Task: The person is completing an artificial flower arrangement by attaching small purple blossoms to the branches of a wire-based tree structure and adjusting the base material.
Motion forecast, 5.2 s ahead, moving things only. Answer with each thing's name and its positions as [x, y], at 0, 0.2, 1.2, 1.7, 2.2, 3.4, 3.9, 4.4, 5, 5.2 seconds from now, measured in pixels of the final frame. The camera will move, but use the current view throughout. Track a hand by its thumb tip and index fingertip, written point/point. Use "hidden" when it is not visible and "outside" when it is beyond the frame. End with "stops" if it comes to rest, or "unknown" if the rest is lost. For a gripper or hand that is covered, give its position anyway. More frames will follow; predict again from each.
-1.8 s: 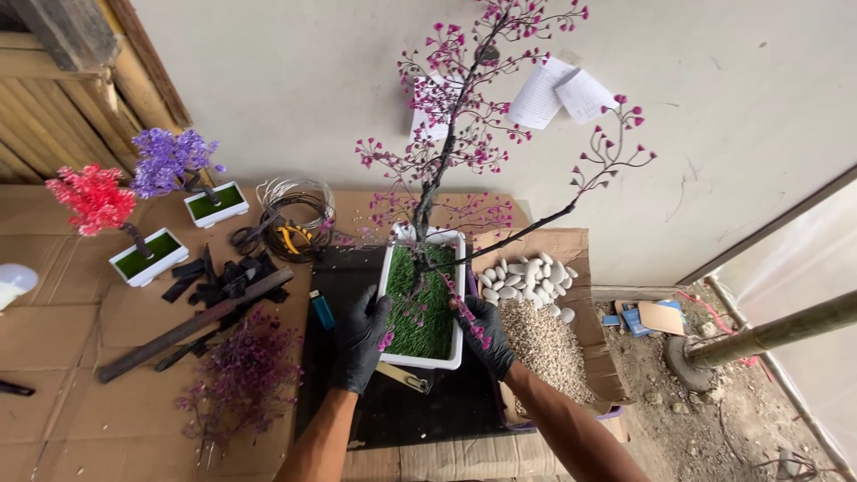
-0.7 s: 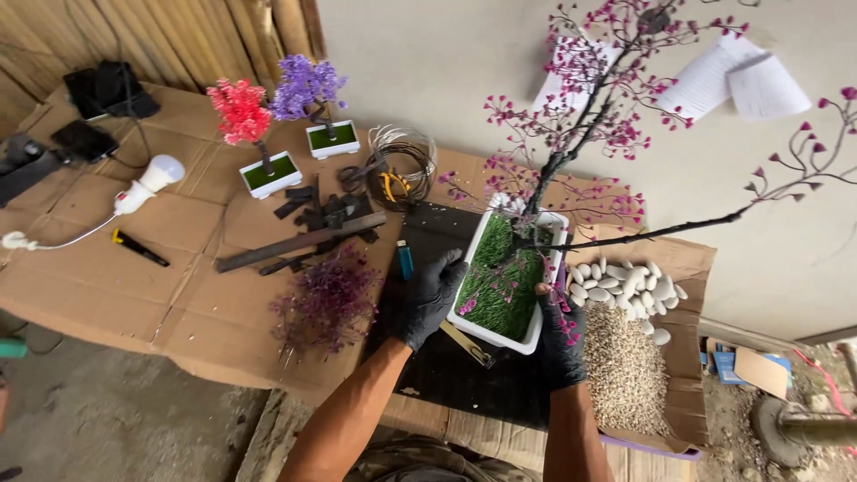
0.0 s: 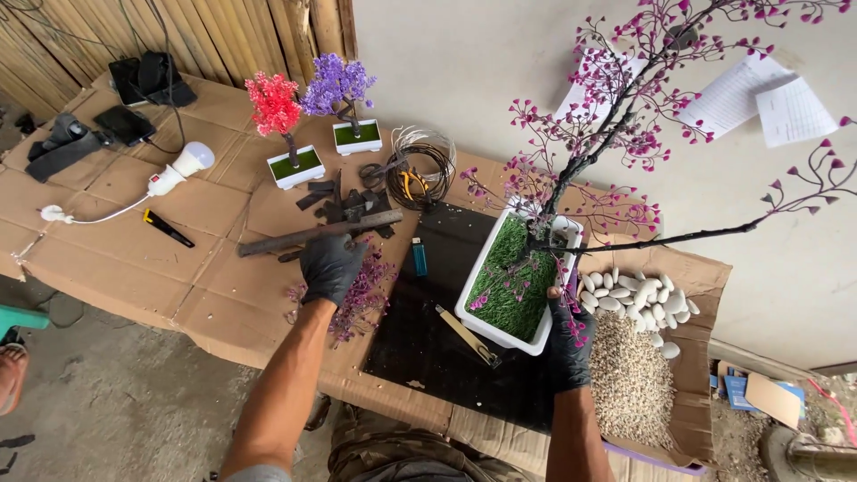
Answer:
small purple blossom sprig: hidden hidden [364, 276] [414, 299] [493, 383] [639, 438] [626, 412] [623, 415] stops
left hand: [362, 244]/[355, 250] [356, 247]/[358, 250] [322, 282]/[321, 272] [357, 314]/[359, 295] [435, 410]/[437, 396] [480, 332]/[482, 321] [528, 222]/[535, 207] [542, 220]/[545, 206] [534, 209]/[543, 215] [531, 214]/[536, 196]
right hand: [542, 283]/[547, 287] [543, 286]/[547, 291] [550, 294]/[549, 289] [561, 303]/[555, 288] [515, 424]/[516, 421] [574, 410]/[570, 407] [580, 387]/[575, 389] stops

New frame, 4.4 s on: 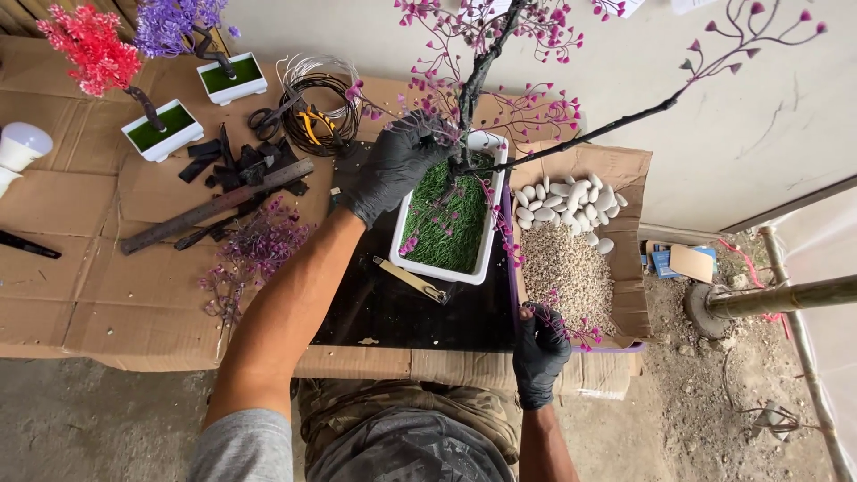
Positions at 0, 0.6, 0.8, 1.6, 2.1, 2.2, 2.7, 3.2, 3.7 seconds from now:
left hand: [457, 147]/[457, 130] [446, 136]/[457, 140] [442, 142]/[445, 119] [459, 148]/[453, 142] [449, 156]/[441, 137] [448, 156]/[438, 137] [452, 156]/[444, 141] [427, 179]/[423, 162] [297, 302]/[295, 289]

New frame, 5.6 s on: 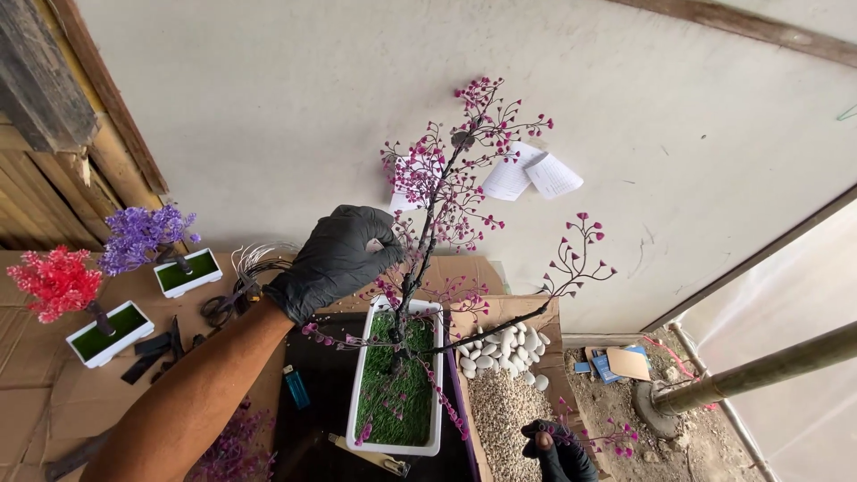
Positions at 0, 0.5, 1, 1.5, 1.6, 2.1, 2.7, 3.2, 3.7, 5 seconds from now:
small purple blossom sprig: [600, 435] [604, 428] [626, 348] [421, 178] [414, 183] [418, 182] [406, 214] [433, 207] [417, 211] [415, 192]
left hand: [399, 252]/[393, 246] [409, 240]/[411, 224] [389, 223]/[392, 196] [429, 266]/[446, 244] [436, 264]/[447, 248] [439, 259]/[442, 250] [452, 280]/[454, 273] [464, 306]/[465, 283] [456, 290]/[454, 281] [424, 239]/[417, 247]
right hand: [541, 429]/[529, 426] [531, 430]/[527, 420] [543, 383]/[535, 364] [450, 265]/[473, 249] [438, 261]/[463, 244] [460, 265]/[460, 263] [453, 295]/[450, 291] [466, 296]/[467, 292] [455, 293]/[456, 286] [419, 270]/[420, 263]

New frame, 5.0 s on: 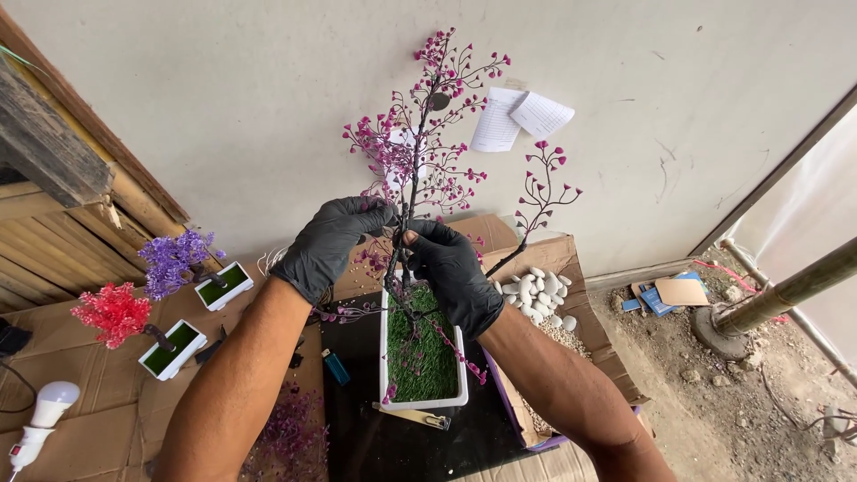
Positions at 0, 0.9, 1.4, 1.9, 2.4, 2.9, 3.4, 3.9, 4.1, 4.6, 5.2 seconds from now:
left hand: [397, 203]/[397, 213] [404, 207]/[400, 207] [407, 207]/[404, 211] [406, 212]/[405, 214] [410, 217]/[406, 211] [353, 191]/[333, 185] [392, 185]/[370, 212] [392, 198]/[383, 212] [391, 202]/[388, 210] [382, 203]/[379, 209] [377, 230]/[368, 188]
right hand: [400, 233]/[402, 227] [401, 235]/[404, 229] [398, 234]/[401, 230] [404, 233]/[408, 229] [406, 231]/[409, 227] [409, 233]/[410, 225] [418, 231]/[416, 229] [412, 231]/[409, 229] [411, 232]/[408, 230] [411, 233]/[409, 230] [377, 221]/[393, 199]

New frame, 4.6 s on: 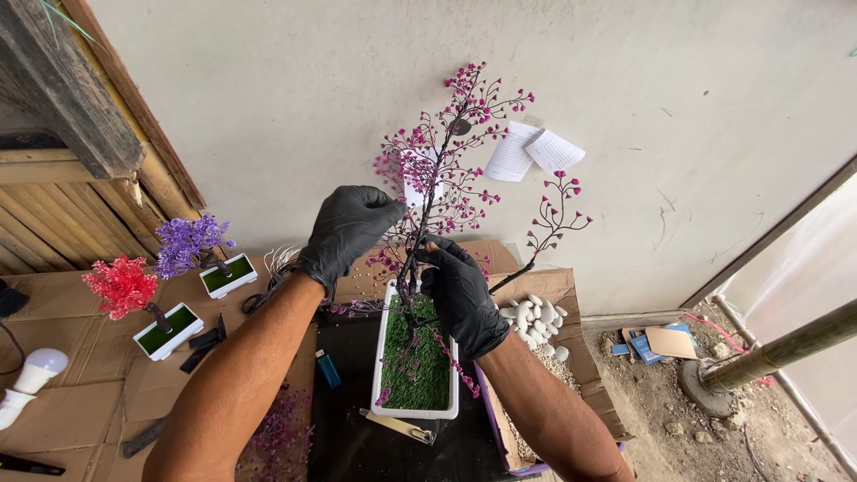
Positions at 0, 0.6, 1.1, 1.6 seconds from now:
small purple blossom sprig: [404, 170] [396, 174] stops
left hand: [404, 210]/[399, 215] [395, 234]/[390, 195] [410, 227]/[407, 214] [398, 224]/[398, 219]
right hand: [425, 242]/[423, 239] [396, 225]/[414, 207] [401, 211]/[406, 208] [400, 218]/[410, 203]

